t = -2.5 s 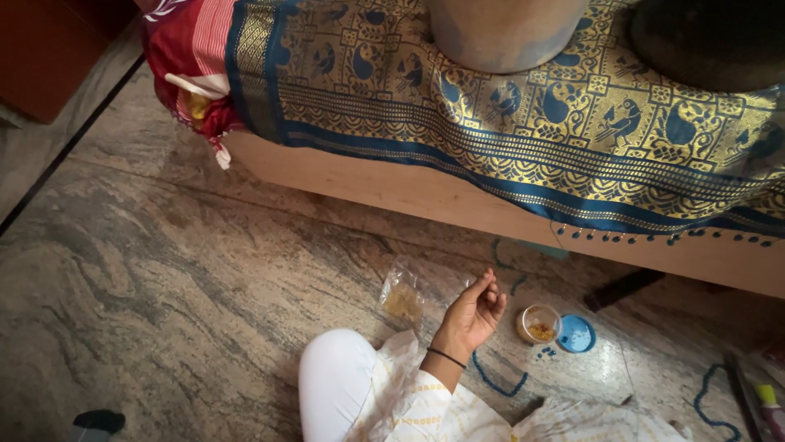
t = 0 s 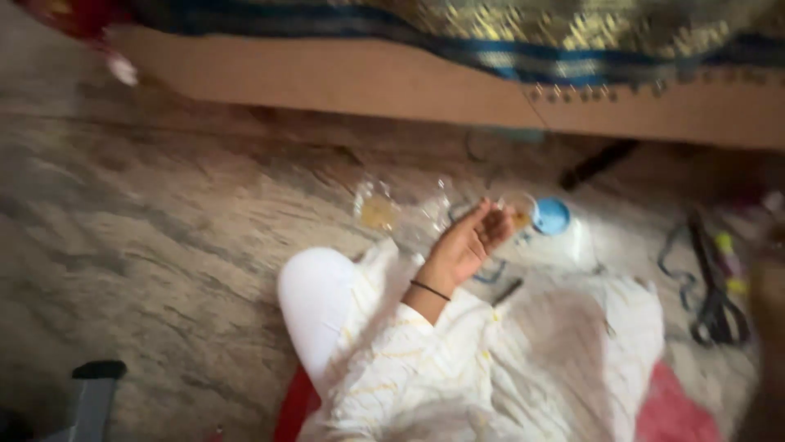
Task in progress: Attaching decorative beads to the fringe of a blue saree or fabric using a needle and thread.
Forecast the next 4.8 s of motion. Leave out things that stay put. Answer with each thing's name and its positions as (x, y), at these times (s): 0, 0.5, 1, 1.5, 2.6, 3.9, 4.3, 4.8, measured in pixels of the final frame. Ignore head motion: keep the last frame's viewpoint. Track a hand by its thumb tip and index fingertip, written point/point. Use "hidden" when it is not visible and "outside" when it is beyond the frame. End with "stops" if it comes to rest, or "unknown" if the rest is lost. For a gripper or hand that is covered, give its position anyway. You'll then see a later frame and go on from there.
sewing needle with thread: hidden (591, 286) (591, 271) (520, 229) (515, 234) (502, 279) stops
left hand: (481, 205)/(492, 209) (494, 220)/(512, 221) (501, 215)/(518, 216) (500, 209)/(514, 206) (498, 213)/(518, 208) (490, 210)/(505, 221) stops
right hand: (716, 279)/(731, 267) (577, 309)/(577, 304) (594, 289)/(590, 282) (528, 250)/(531, 239) (518, 246)/(523, 240) (513, 288)/(510, 276) stops

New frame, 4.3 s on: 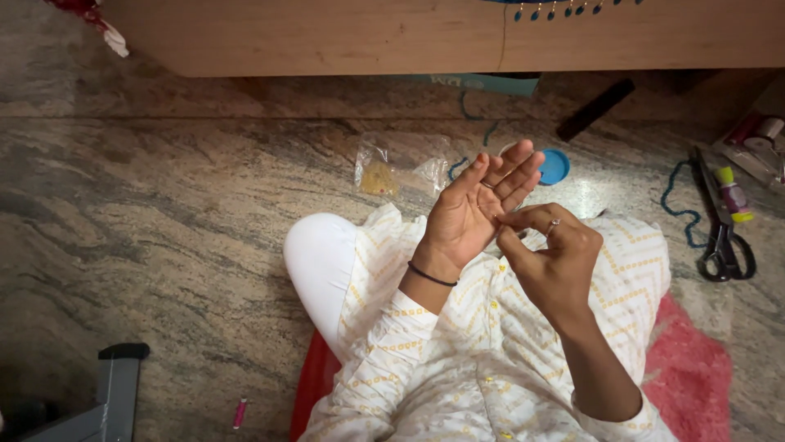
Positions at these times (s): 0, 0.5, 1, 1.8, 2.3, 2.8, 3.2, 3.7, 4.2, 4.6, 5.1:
sewing needle with thread: (498, 221) (494, 222) (493, 222) (506, 173) (505, 172) (501, 177) (495, 170) (528, 142) (506, 164) (620, 112) (565, 154)
left hand: (480, 158)/(495, 165) (481, 160)/(499, 166) (480, 161)/(496, 167) (483, 157)/(507, 150) (486, 160)/(507, 151) (483, 164)/(507, 162) (481, 170)/(493, 163) (481, 167)/(491, 161) (485, 176)/(501, 169) (464, 159)/(482, 149) (435, 124)/(480, 98)
right hand: (507, 227)/(506, 213) (506, 228)/(505, 213) (505, 228)/(504, 213) (517, 195)/(522, 186) (515, 189)/(519, 183) (510, 187)/(511, 180) (507, 176)/(509, 165) (546, 140)/(549, 126) (512, 164)/(507, 160) (641, 109)/(641, 98) (583, 153)/(578, 142)

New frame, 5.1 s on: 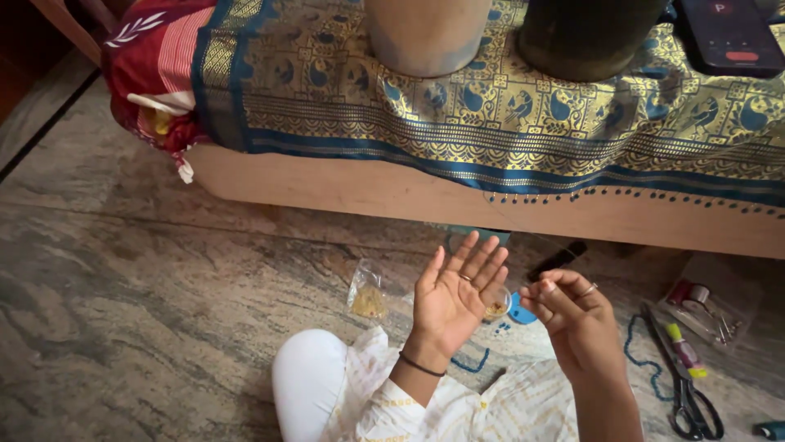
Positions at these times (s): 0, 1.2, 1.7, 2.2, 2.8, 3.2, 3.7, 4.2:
sewing needle with thread: (537, 284) (532, 279) (612, 229) (628, 232) (597, 260) (575, 272) (538, 297) (494, 301)
left hand: (439, 248)/(475, 235) (437, 243)/(473, 228) (495, 247)/(539, 260) (484, 240)/(537, 250) (457, 236)/(509, 233) (455, 232)/(509, 227) (453, 218)/(517, 214) (453, 214)/(525, 215)
right hand: (551, 285)/(546, 276) (540, 282)/(535, 273) (624, 238)/(614, 230) (636, 247)/(631, 242) (600, 273)/(593, 268) (584, 278)/(579, 268) (547, 308)/(545, 296) (499, 308)/(501, 299)

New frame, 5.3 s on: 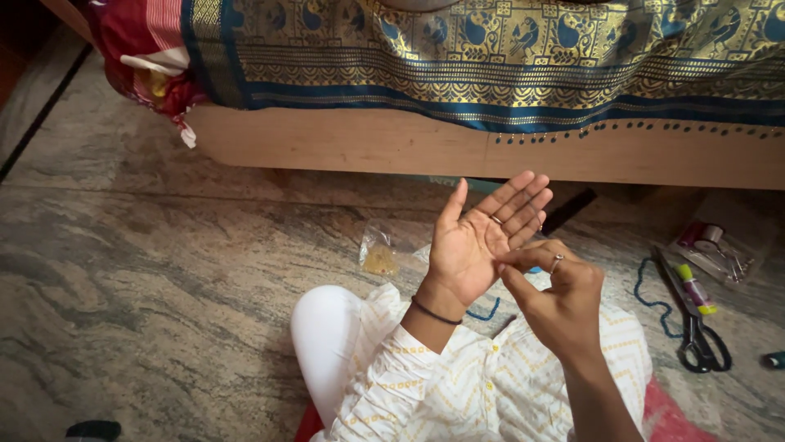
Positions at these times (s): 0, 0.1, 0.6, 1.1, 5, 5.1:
sewing needle with thread: (498, 262) (497, 262) (517, 248) (529, 240) hidden hidden
left hand: (459, 179)/(530, 176) (461, 179)/(530, 176) (473, 193)/(530, 193) (527, 246)/(529, 240) (484, 165)/(500, 162) (466, 179)/(489, 175)
right hand: (504, 267)/(505, 256) (505, 266)/(505, 257) (519, 257)/(523, 250) (531, 246)/(537, 237) unknown

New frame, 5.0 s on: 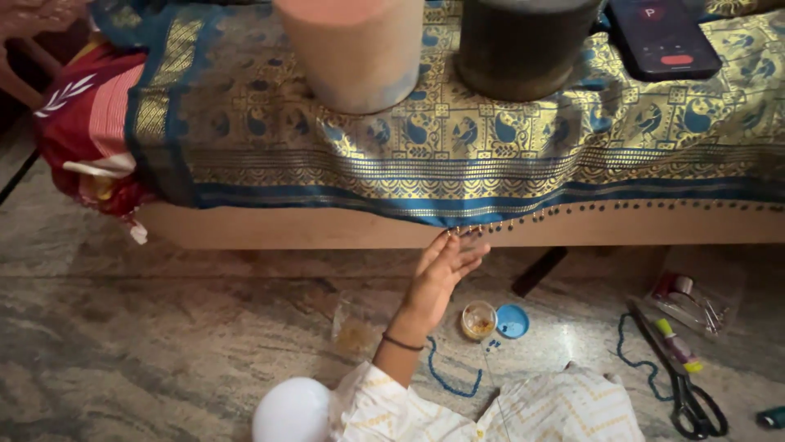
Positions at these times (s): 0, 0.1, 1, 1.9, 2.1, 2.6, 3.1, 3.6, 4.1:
left hand: (452, 238)/(468, 232) (437, 250)/(460, 243) (461, 355)/(460, 331) (535, 354)/(518, 323) (535, 348)/(515, 321) (533, 328)/(529, 329) (511, 346)/(503, 347) (428, 397)/(430, 402) (407, 384)/(413, 384)

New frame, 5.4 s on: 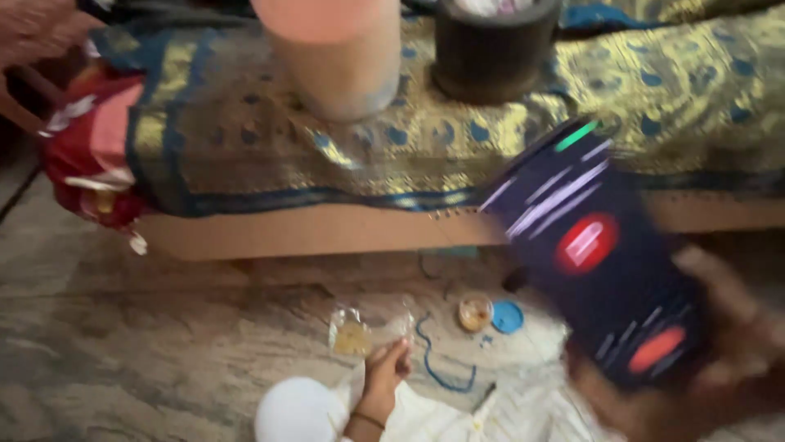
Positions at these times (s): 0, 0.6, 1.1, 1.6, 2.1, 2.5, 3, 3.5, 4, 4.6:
sewing needle with thread: hidden hidden hidden outside (525, 424) (489, 403) (544, 420) (531, 413) (508, 398) (547, 423)
left hand: (400, 343)/(404, 343) (431, 385)/(432, 389) (421, 411)/(420, 416) (427, 390)/(432, 389) (450, 377)/(462, 380) (454, 380)/(465, 383) (452, 378)/(455, 379) (445, 378)/(452, 381) (443, 368)/(452, 375) (447, 355)/(449, 365)

